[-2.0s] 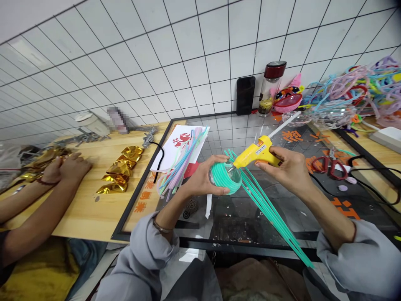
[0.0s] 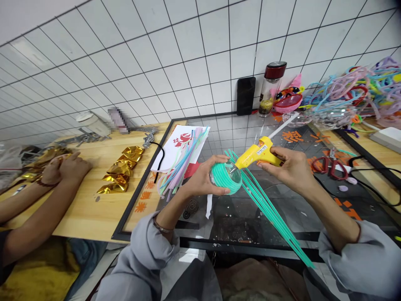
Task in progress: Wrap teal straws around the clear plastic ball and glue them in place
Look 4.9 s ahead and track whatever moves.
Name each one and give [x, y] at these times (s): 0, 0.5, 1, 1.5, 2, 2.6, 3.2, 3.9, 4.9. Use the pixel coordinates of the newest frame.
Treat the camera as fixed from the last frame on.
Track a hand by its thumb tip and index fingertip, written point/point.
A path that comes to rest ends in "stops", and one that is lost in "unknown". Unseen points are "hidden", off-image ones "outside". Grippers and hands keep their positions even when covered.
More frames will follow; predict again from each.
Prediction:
yellow hot glue gun: [259, 152] [258, 152] [257, 152] [257, 153] [257, 152] [258, 154] [262, 151] [270, 150] [270, 152]
right hand: [257, 162]/[272, 164] [256, 162]/[272, 166] [255, 162]/[269, 165] [255, 163]/[271, 166] [254, 162]/[270, 166] [255, 164]/[268, 166] [258, 160]/[271, 163] [266, 152]/[277, 157] [237, 170]/[231, 173]

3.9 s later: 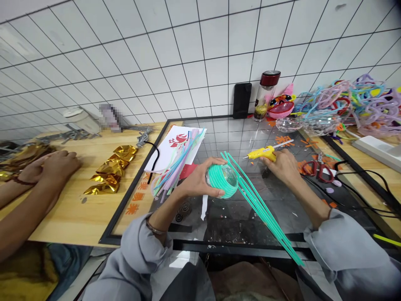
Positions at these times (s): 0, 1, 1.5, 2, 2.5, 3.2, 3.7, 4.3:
left hand: [224, 197]/[224, 167] [226, 196]/[226, 167] [225, 197]/[226, 167] [225, 197]/[226, 167] [228, 197]/[228, 166] [228, 193]/[230, 169] [233, 206]/[233, 170] [230, 198]/[233, 171]
right hand: [260, 155]/[270, 160] [233, 172]/[227, 174] [231, 178]/[228, 180] stops

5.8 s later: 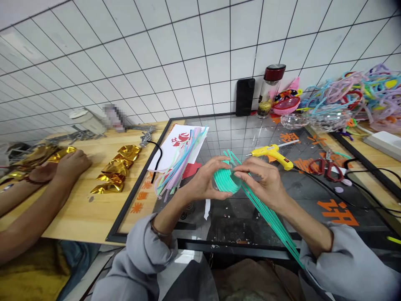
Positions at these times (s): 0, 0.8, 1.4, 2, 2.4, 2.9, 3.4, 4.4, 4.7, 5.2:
yellow hot glue gun: [270, 152] [268, 152] [270, 142] [257, 153] stops
left hand: [232, 197]/[232, 170] [227, 191]/[223, 165] stops
right hand: [236, 173]/[232, 173] [266, 158]/[279, 156] [268, 151]/[276, 150] [257, 161]/[265, 159] [256, 161]/[266, 164] [256, 162]/[270, 169] stops

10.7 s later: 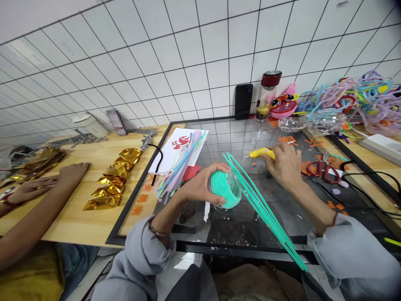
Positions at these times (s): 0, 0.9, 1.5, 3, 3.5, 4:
left hand: [225, 206]/[228, 176] [231, 212]/[234, 181] [231, 212]/[234, 181] [230, 213]/[234, 181] [229, 214]/[232, 180] [229, 210]/[236, 177]
right hand: [265, 155]/[266, 154] [241, 183]/[233, 183] [243, 184]/[233, 185] [244, 188]/[232, 190] [245, 188]/[233, 190] [245, 186]/[233, 187]

